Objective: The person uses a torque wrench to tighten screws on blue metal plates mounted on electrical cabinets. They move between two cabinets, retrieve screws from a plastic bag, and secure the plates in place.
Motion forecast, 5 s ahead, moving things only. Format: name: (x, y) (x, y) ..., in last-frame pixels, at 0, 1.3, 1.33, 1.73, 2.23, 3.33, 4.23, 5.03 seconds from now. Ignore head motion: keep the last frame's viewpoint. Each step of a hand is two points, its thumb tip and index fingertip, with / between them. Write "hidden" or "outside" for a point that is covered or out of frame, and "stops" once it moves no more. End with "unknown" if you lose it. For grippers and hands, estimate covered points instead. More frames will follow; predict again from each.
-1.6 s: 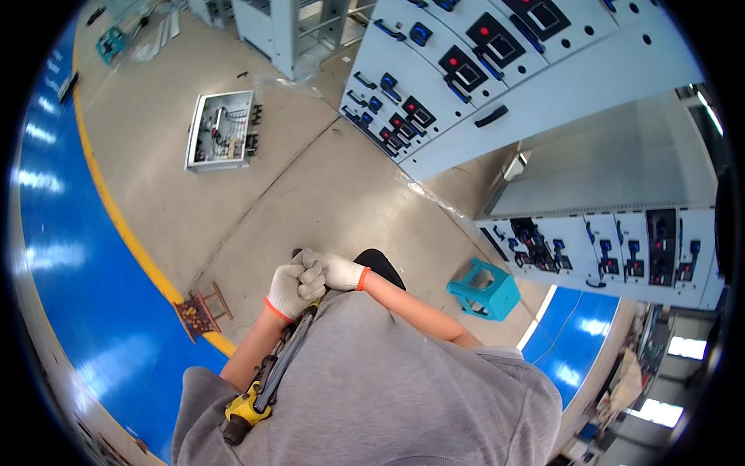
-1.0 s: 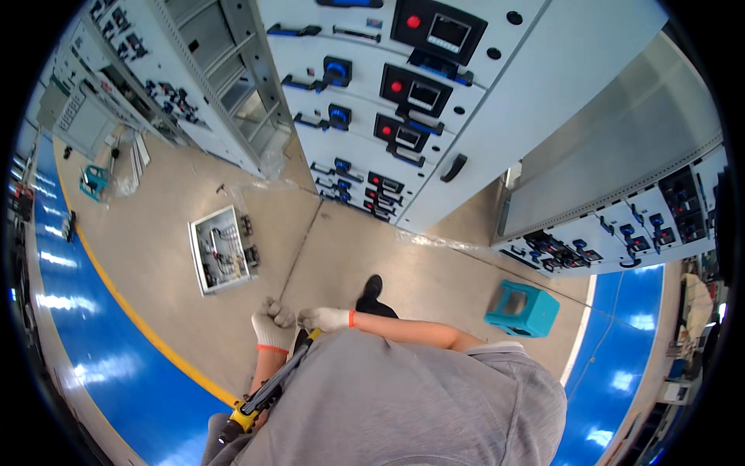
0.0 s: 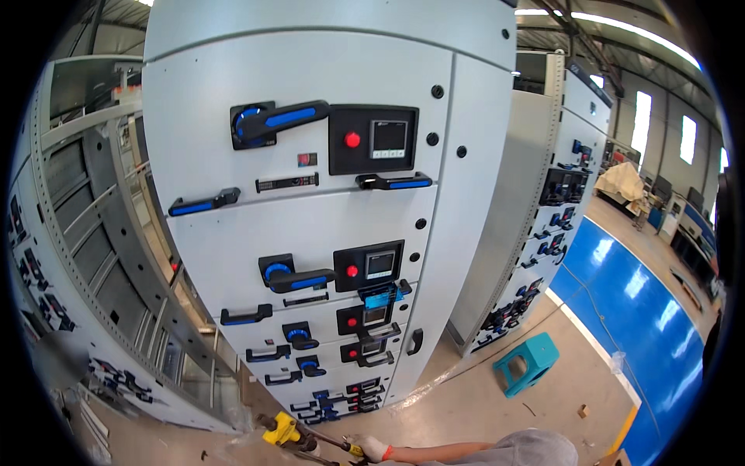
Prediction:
yellow long-handled rivet gun: (305, 442) (310, 405) (313, 407) (327, 414) (331, 425) (345, 440) (341, 445) (339, 414)
blue metal nameplate: (380, 295) (380, 295) (380, 295) (380, 295) (380, 295) (380, 295) (380, 295) (383, 319)
small silver rivet: hidden (341, 348) (337, 344) (350, 339) (367, 369) (348, 417) (355, 398) (333, 366)
left hand: (321, 439)/(327, 441) (317, 432)/(312, 447) (319, 433)/(313, 448) (328, 443)/(320, 454) (331, 453)/(323, 462) outside outside (353, 438)/(346, 456)
right hand: (349, 444)/(347, 443) (347, 353)/(332, 328) (345, 350)/(328, 326) (355, 348)/(342, 319) (370, 365)/(363, 368) (367, 411)/(335, 413) (371, 395)/(362, 396) (395, 320)/(384, 327)

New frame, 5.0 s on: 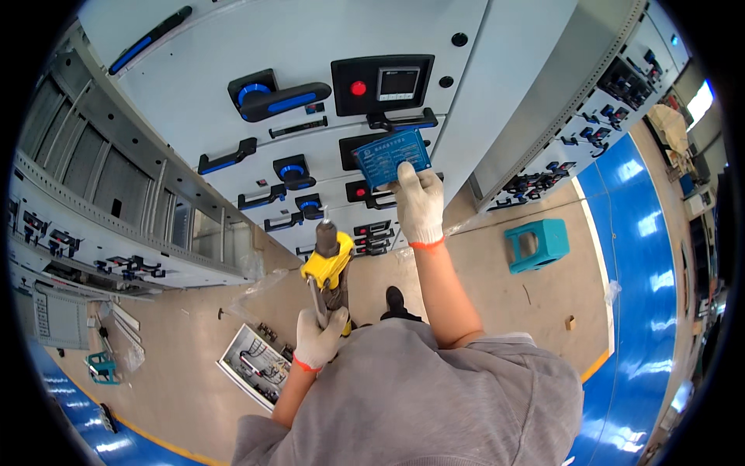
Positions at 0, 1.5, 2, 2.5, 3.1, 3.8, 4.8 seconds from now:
yellow long-handled rivet gun: (329, 277) (361, 244) (359, 253) (436, 266) (587, 264) (636, 219) (670, 219)
blue metal nameplate: (391, 157) (405, 182) (390, 182) (478, 204) (632, 236) (661, 190) hidden
small silver rivet: (326, 214) (377, 180) (376, 188) (462, 217) (595, 251) hidden hidden
left hand: (342, 310)/(333, 332) (365, 282)/(355, 298) (365, 287)/(352, 302) (438, 293)/(424, 304) (562, 281)/(560, 282) (617, 230)/(613, 225) (585, 264)/(583, 268)
right hand: (407, 161)/(392, 167) (417, 195)/(404, 150) (409, 219)/(391, 166) (511, 242)/(511, 196) (616, 252)/(620, 236) (657, 215)/(656, 206) (688, 209)/(689, 200)

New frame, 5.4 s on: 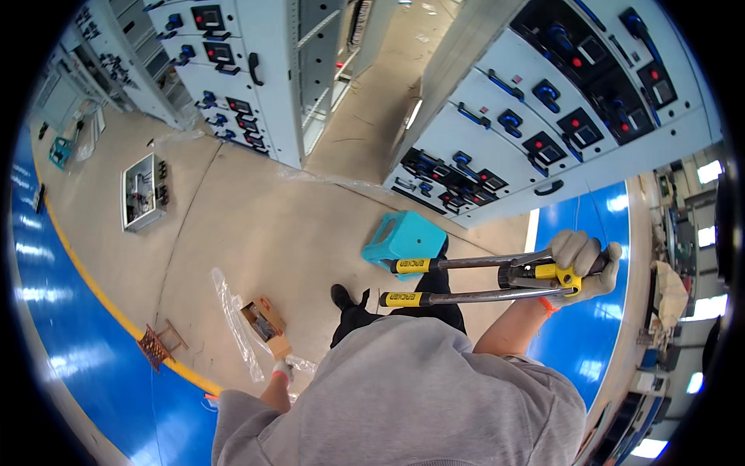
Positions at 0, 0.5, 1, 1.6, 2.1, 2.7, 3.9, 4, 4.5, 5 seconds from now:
yellow long-handled rivet gun: (506, 278) (470, 190) (362, 108) (145, 149) (101, 156) (102, 108) (107, 140) (114, 121) hidden hidden
blue metal nameplate: hidden (509, 117) (381, 32) hidden hidden hidden hidden hidden hidden hidden
left hand: (282, 350)/(292, 357) (311, 300)/(323, 311) (312, 336)/(318, 342) (208, 344)/(216, 343) (221, 349)/(231, 348) (113, 248)/(117, 257) (141, 31)/(147, 24) (151, 9)/(156, 4) (160, 19)/(160, 19) (162, 32)/(168, 29)
right hand: (609, 259)/(614, 240) (540, 146)/(531, 134) (415, 45)/(400, 38) (149, 59)/(127, 66) (100, 90)/(86, 97) (108, 63)/(100, 62) (81, 137)/(80, 125) (89, 118)/(89, 104) unknown

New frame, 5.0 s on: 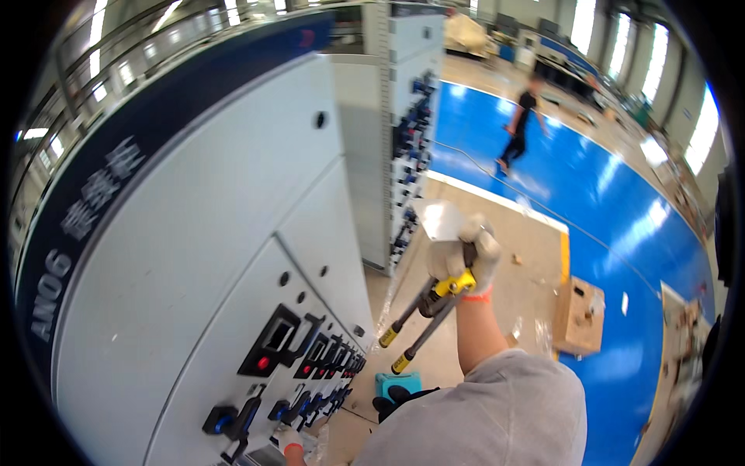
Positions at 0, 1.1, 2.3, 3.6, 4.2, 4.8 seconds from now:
yellow long-handled rivet gun: (433, 303) (295, 450) (253, 412) outside outside outside
blue metal nameplate: (440, 221) (201, 447) (145, 339) (128, 443) hidden hidden
left hand: (292, 428)/(282, 425) (340, 425)/(324, 410) (321, 450)/(330, 406) outside/(304, 460) outside outside
right hand: (488, 233)/(468, 236) outside (130, 374)/(160, 344) outside unknown

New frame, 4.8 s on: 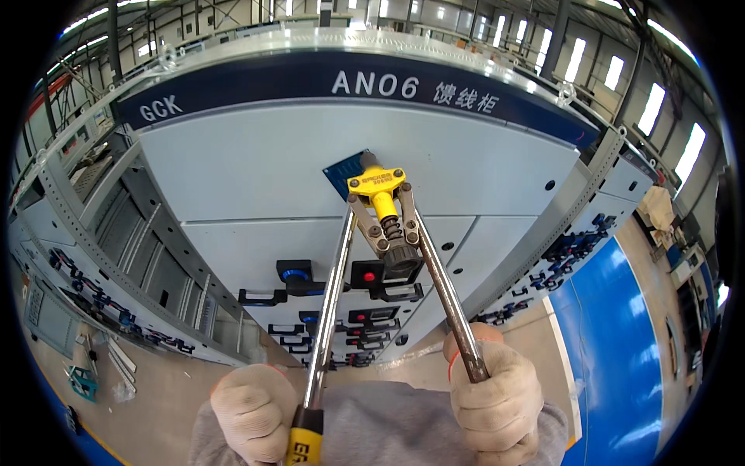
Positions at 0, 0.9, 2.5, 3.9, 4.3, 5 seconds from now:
blue metal nameplate: (348, 174) (377, 165) (377, 165) (431, 164) (432, 167) (424, 163)
left hand: (340, 451)/(317, 457) (316, 266)/(335, 268) (323, 235)/(337, 222) (391, 202)/(433, 196) (379, 198)/(428, 197) (352, 222)/(384, 234)
right hand: (483, 464)/(491, 454) (480, 275)/(470, 265) (422, 244)/(429, 242) (455, 199)/(460, 195) (449, 203)/(454, 198) (443, 197)/(455, 189)

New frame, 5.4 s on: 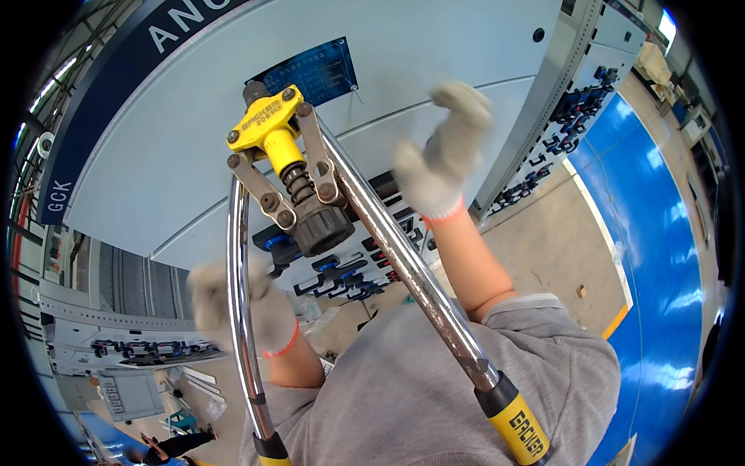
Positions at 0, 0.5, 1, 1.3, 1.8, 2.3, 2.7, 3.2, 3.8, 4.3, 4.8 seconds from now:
yellow long-handled rivet gun: (318, 221) (324, 218) (295, 217) (275, 238) (276, 209) (293, 191) (245, 276) (231, 325) (159, 256) (233, 358) (273, 359)
left hand: (207, 281)/(229, 257) outside outside/(183, 458) (123, 418)/(118, 414) (118, 414)/(124, 368) outside outside outside (104, 394)/(122, 398) outside outside
right hand: (404, 120)/(435, 90) (517, 418)/(508, 423) (682, 225)/(683, 227) (695, 207)/(687, 196) (659, 113)/(649, 120) unknown

